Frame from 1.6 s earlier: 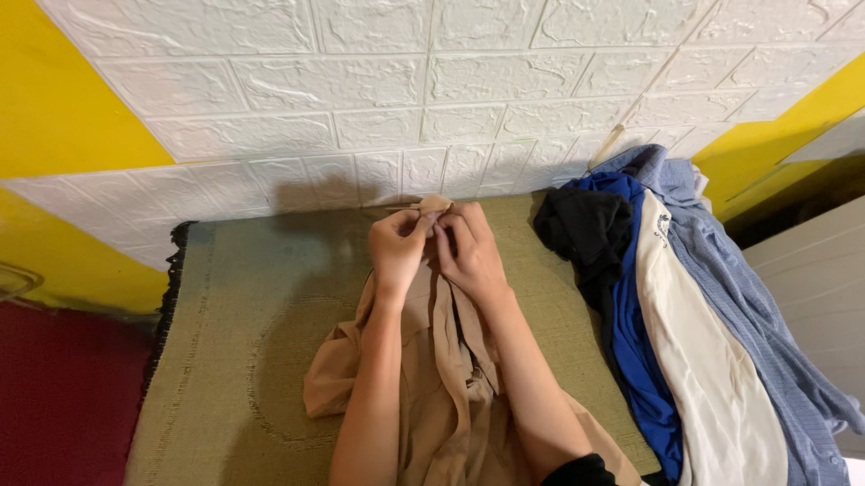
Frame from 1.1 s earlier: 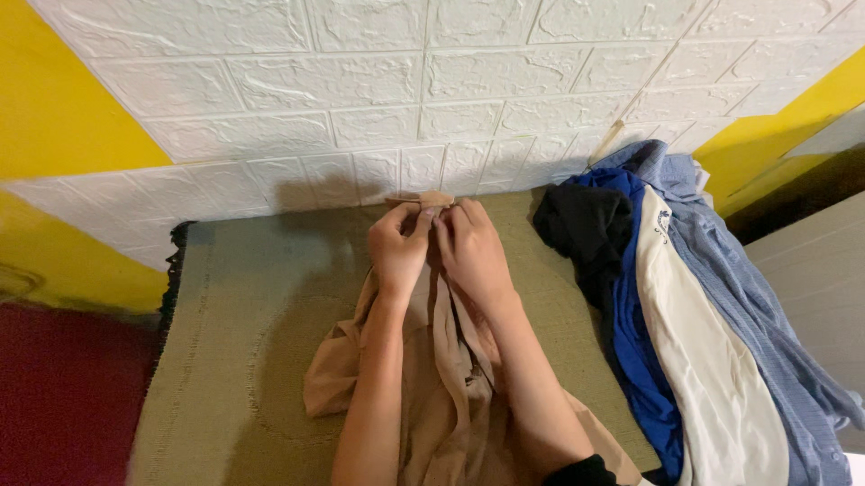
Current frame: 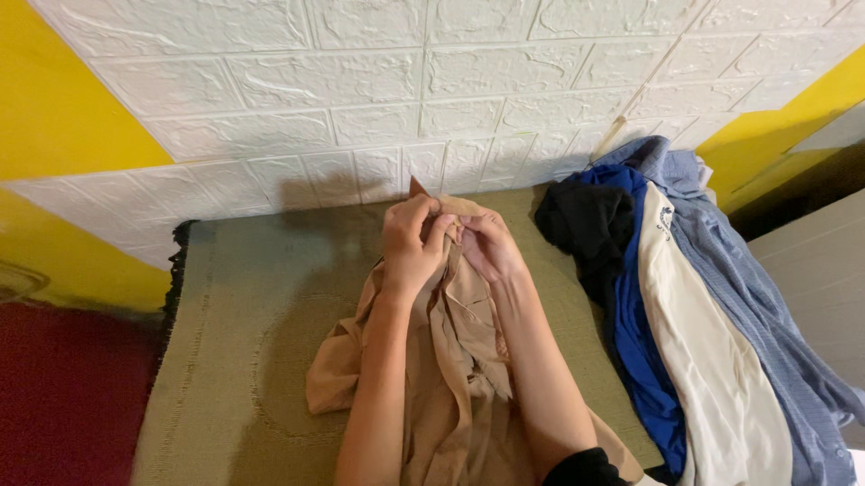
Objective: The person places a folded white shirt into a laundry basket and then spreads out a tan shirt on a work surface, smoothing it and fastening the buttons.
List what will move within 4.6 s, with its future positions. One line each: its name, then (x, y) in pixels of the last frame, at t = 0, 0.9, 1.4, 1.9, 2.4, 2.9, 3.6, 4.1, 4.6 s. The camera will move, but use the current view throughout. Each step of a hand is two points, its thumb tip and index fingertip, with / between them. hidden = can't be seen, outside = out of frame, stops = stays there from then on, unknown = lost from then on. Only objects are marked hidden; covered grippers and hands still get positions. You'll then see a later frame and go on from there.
tan button-up shirt: (446, 367) (448, 371) (448, 393) (448, 386) (455, 386) (457, 382) (452, 385) (450, 377) (453, 376)
left hand: (447, 212)/(437, 213) (398, 291)/(371, 255) (442, 294)/(421, 301) (430, 286)/(422, 295) (438, 299)/(432, 299) (450, 289)/(442, 284) (445, 285)/(446, 276) stops
right hand: (463, 217)/(450, 211) (466, 284)/(477, 259) (460, 297)/(466, 274) (481, 286)/(476, 271) (467, 288)/(477, 285) (468, 279)/(469, 280) (461, 283)/(462, 277) (457, 281)/(456, 274) (461, 280)/(455, 278)

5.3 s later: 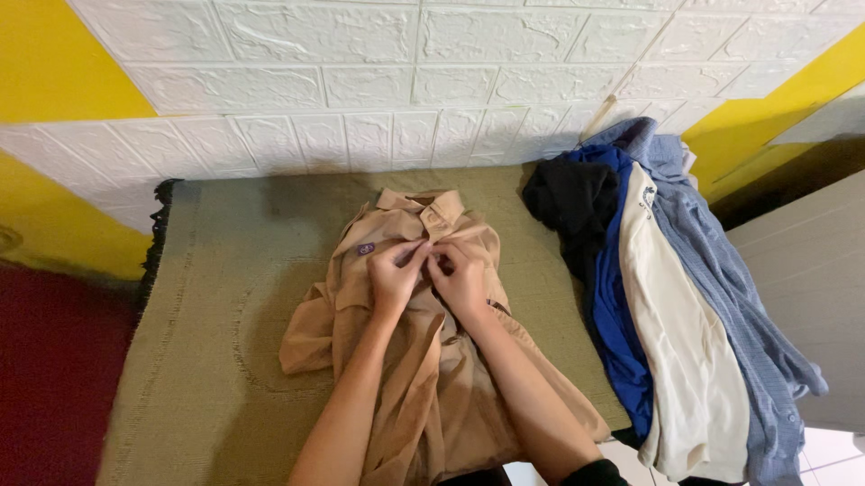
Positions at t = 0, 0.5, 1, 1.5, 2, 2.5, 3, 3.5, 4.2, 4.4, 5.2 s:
tan button-up shirt: (430, 340) (428, 340) (427, 339) (429, 340) (428, 350) (438, 364) (438, 367) (430, 361) stops
left hand: (426, 245)/(421, 240) (416, 240)/(417, 238) (421, 243)/(421, 240) (425, 242)/(423, 237) (407, 242)/(409, 244) (429, 281)/(426, 276) (433, 284)/(428, 285) (421, 261)/(422, 257) (431, 267)/(429, 257) stops
right hand: (428, 256)/(433, 249) (426, 253)/(429, 248) (425, 257)/(431, 254) (435, 248)/(433, 255) (431, 267)/(442, 252) (465, 264)/(469, 259) (481, 303)/(480, 296) (444, 266)/(446, 266) (449, 258)/(451, 252) (444, 265)/(442, 257) (444, 266)/(438, 262)

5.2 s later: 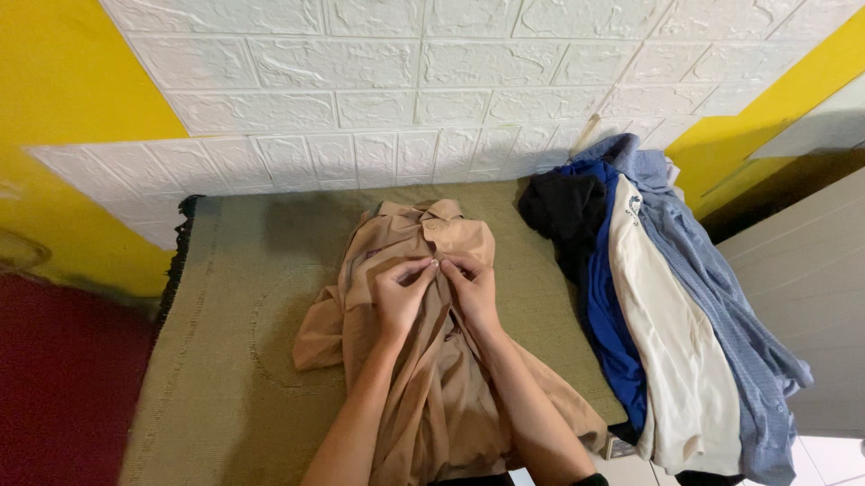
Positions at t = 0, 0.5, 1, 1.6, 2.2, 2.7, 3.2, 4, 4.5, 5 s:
tan button-up shirt: (435, 347) (433, 346) (434, 347) (432, 347) (431, 348) (429, 350) (423, 345) (416, 328) (440, 334) (443, 329)
left hand: (433, 266)/(431, 259) (430, 266)/(429, 257) (430, 262)/(426, 262) (415, 260)/(418, 262) (429, 261)/(426, 256) (424, 262)/(431, 257) (449, 313)/(439, 309) (438, 291)/(431, 293) (438, 293)/(437, 292) (432, 299)/(433, 287)
right hand: (445, 263)/(440, 261) (453, 260)/(440, 261) (434, 273)/(436, 267) (425, 277)/(428, 270) (446, 262)/(438, 262) (431, 270)/(443, 264) (416, 237)/(426, 215) (411, 219)/(420, 190) (466, 282)/(475, 275) (467, 286)/(475, 291)

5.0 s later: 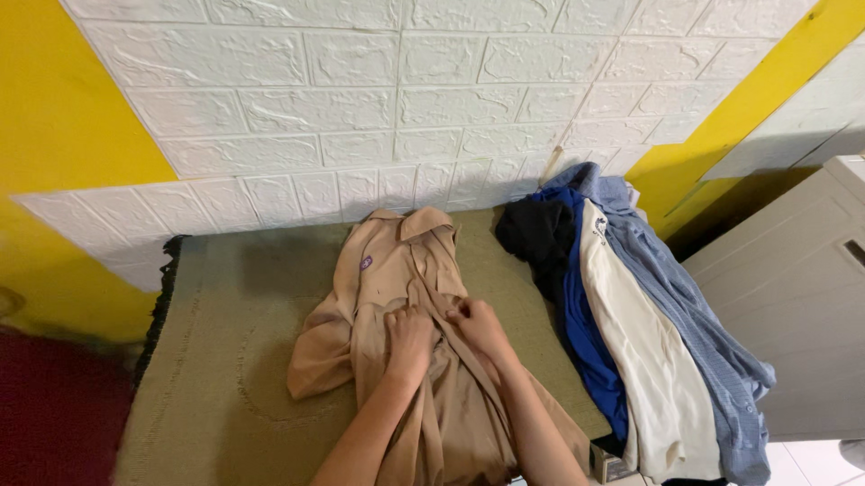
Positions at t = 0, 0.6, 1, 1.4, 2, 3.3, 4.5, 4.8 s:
tan button-up shirt: (430, 356) (427, 358) (426, 361) (425, 362) (426, 362) (425, 365) (419, 368) (416, 367)
left hand: (417, 327)/(418, 315) (427, 316)/(417, 305) (434, 312)/(429, 304) (434, 319)/(431, 306) (436, 312)/(432, 304) (432, 313)/(431, 306) (426, 310)/(428, 310) (426, 310)/(425, 309)
right hand: (449, 312)/(458, 316) (455, 303)/(461, 301) (442, 308)/(445, 301) (441, 309)/(444, 305) (443, 307)/(441, 309) (443, 325)/(442, 316) (430, 335)/(438, 331) (434, 334)/(442, 335)

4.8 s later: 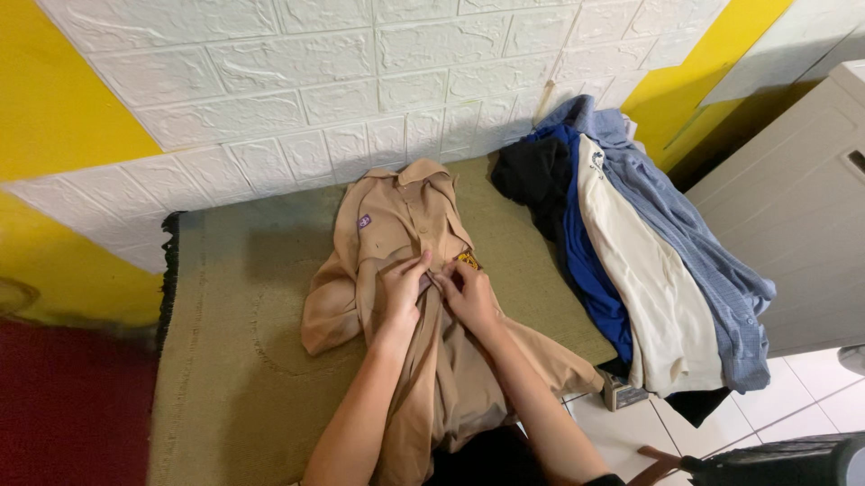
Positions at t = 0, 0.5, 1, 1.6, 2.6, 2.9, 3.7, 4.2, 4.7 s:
left hand: (429, 255)/(429, 256) (431, 253)/(431, 252) (435, 254)/(434, 249) (457, 297)/(426, 256) (408, 288)/(393, 281) (409, 293)/(401, 277) (411, 250)/(407, 251) (421, 261)/(414, 253) (419, 254)/(413, 250)
right hand: (439, 277)/(447, 277) (437, 267)/(445, 267) (446, 260)/(442, 270) (406, 218)/(417, 224) (425, 233)/(440, 228) (459, 255)/(459, 241) (434, 250)/(439, 249) (430, 266)/(436, 248) (440, 251)/(444, 249)

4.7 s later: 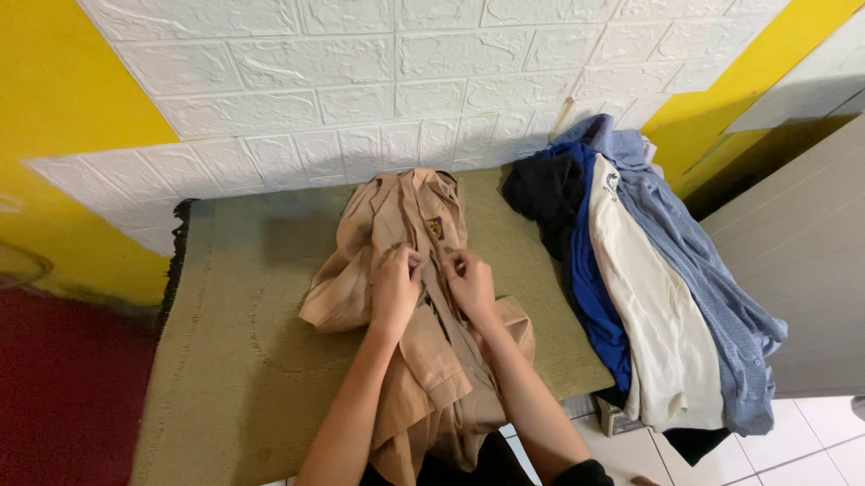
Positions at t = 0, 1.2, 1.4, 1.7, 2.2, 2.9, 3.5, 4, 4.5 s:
left hand: (423, 263)/(418, 258) (430, 257)/(427, 252) (431, 257)/(428, 253) (429, 257)/(427, 253) (429, 261)/(426, 256) (417, 256)/(419, 254) (431, 262)/(429, 253) (431, 271)/(424, 272) (416, 307)/(410, 301)
right hand: (445, 261)/(450, 259) (437, 260)/(438, 253) (443, 258)/(439, 255) (443, 257)/(439, 254) (442, 258)/(437, 259) (425, 268)/(428, 263) (441, 262)/(438, 263) (439, 278)/(433, 270) (490, 307)/(500, 306)

